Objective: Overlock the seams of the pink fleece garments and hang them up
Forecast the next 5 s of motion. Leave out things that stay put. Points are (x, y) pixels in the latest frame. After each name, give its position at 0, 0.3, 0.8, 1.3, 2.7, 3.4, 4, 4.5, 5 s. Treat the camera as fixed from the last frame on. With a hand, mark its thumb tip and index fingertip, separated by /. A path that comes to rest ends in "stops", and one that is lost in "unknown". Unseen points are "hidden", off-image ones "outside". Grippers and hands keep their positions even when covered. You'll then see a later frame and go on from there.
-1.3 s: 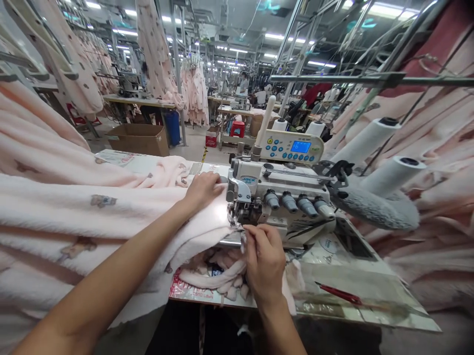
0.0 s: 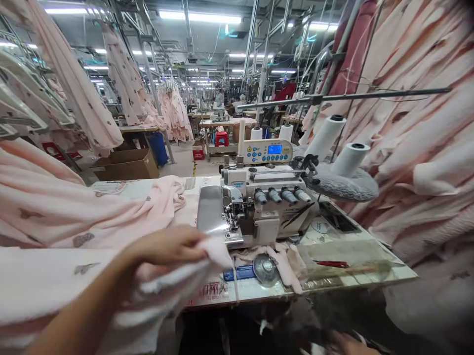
pink fleece garment with bear print: (96, 281) outside (41, 323) outside outside (57, 317) (92, 275) (96, 278) (104, 275)
left hand: (204, 251)/(199, 260) (138, 219)/(143, 201) unknown

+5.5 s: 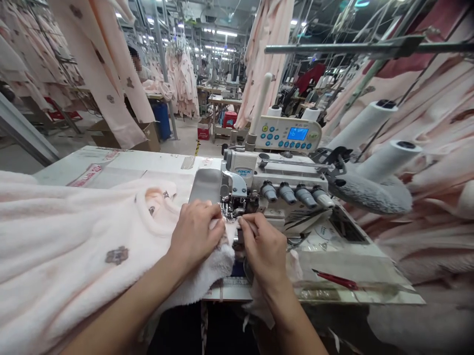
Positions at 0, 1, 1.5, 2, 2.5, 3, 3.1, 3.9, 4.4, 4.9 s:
pink fleece garment with bear print: (89, 247) (113, 241) (78, 246) (70, 255) (78, 245) (97, 236) (97, 236) (74, 264) (64, 255) (94, 243)
left hand: (220, 218)/(219, 225) (219, 217)/(217, 225) (220, 214)/(217, 221) (217, 214)/(216, 222) (219, 216)/(216, 222) (217, 202)/(215, 209) (217, 203)/(217, 207) (224, 277)/(233, 268) (221, 222)/(221, 218) (214, 191)/(215, 189)
right hand: (243, 220)/(240, 223) (246, 221)/(241, 223) (251, 238)/(247, 229) unknown

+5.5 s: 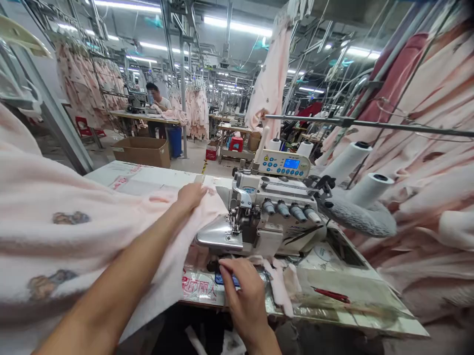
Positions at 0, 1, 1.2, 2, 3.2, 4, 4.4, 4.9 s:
pink fleece garment with bear print: (81, 232) (75, 254) (65, 254) (87, 254) (96, 254) (107, 254) stops
left hand: (208, 190)/(203, 191) (198, 278)/(195, 253) (183, 289)/(187, 256) (189, 286)/(200, 289) (199, 292)/(197, 278) (194, 293)/(201, 299) (199, 295)/(202, 301) (204, 304)/(202, 301)
right hand: (227, 267)/(218, 264) (218, 273)/(211, 271) (207, 271)/(201, 288) (207, 284)/(202, 304) (202, 295)/(200, 302) (215, 287)/(214, 287) (215, 290)/(215, 288) (214, 295)/(213, 294)

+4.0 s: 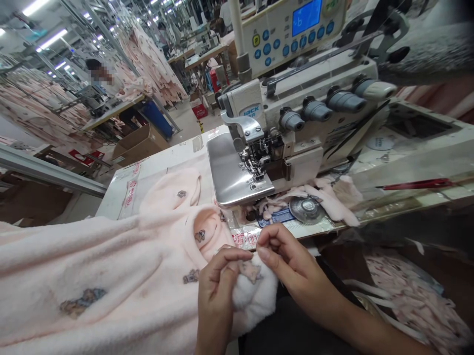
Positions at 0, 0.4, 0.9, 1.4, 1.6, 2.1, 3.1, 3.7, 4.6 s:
pink fleece garment with bear print: (118, 281) (120, 279) (121, 280) (122, 280) (121, 280) (121, 279) (122, 278) (123, 278) (127, 276)
left hand: (240, 260)/(250, 261) (246, 260)/(252, 262) (256, 263)/(252, 260) (256, 261)/(251, 255) (255, 260)/(249, 255) (260, 260)/(255, 265) (258, 267)/(254, 266) (252, 265)/(245, 264) (254, 262)/(257, 266)
right hand: (260, 247)/(258, 247) (261, 249)/(259, 247) (262, 254)/(260, 254) (260, 248)/(260, 248) (259, 248)/(259, 247) (263, 256)/(262, 252) (267, 258)/(266, 257) (261, 258)/(258, 270) (269, 257)/(268, 265)

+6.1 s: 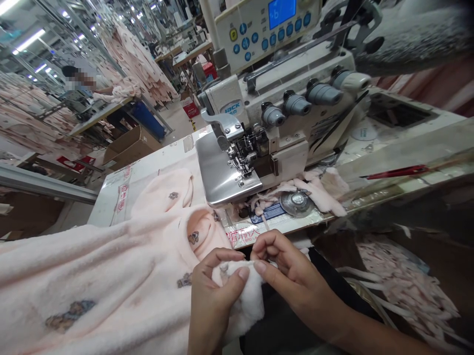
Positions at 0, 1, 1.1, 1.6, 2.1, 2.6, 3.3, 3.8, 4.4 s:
left hand: (249, 266)/(241, 261) (246, 266)/(246, 262) (246, 267)/(246, 261) (249, 265)/(245, 260) (248, 265)/(245, 261) (249, 265)/(244, 260) (245, 261)/(240, 258) (240, 257)/(234, 253) (251, 260)/(243, 270)
right hand: (256, 258)/(254, 257) (257, 256)/(255, 257) (256, 255)/(256, 257) (255, 252)/(257, 252) (255, 252)/(258, 251) (254, 250)/(258, 249) (250, 264)/(255, 251) (246, 267)/(253, 245) (254, 256)/(259, 248)

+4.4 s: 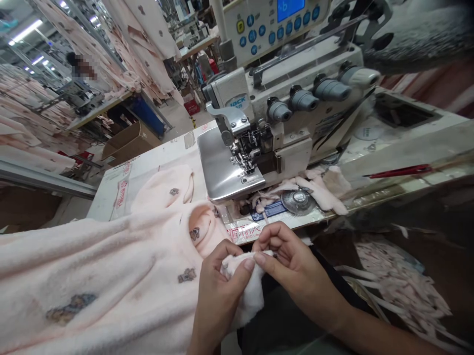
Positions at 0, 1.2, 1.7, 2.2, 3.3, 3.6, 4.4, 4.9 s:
left hand: (253, 255)/(244, 265) (250, 261)/(247, 251) (252, 262)/(248, 255) (250, 259)/(247, 251) (249, 258)/(247, 251) (248, 257)/(246, 250) (252, 259)/(246, 251) (248, 254)/(241, 247)

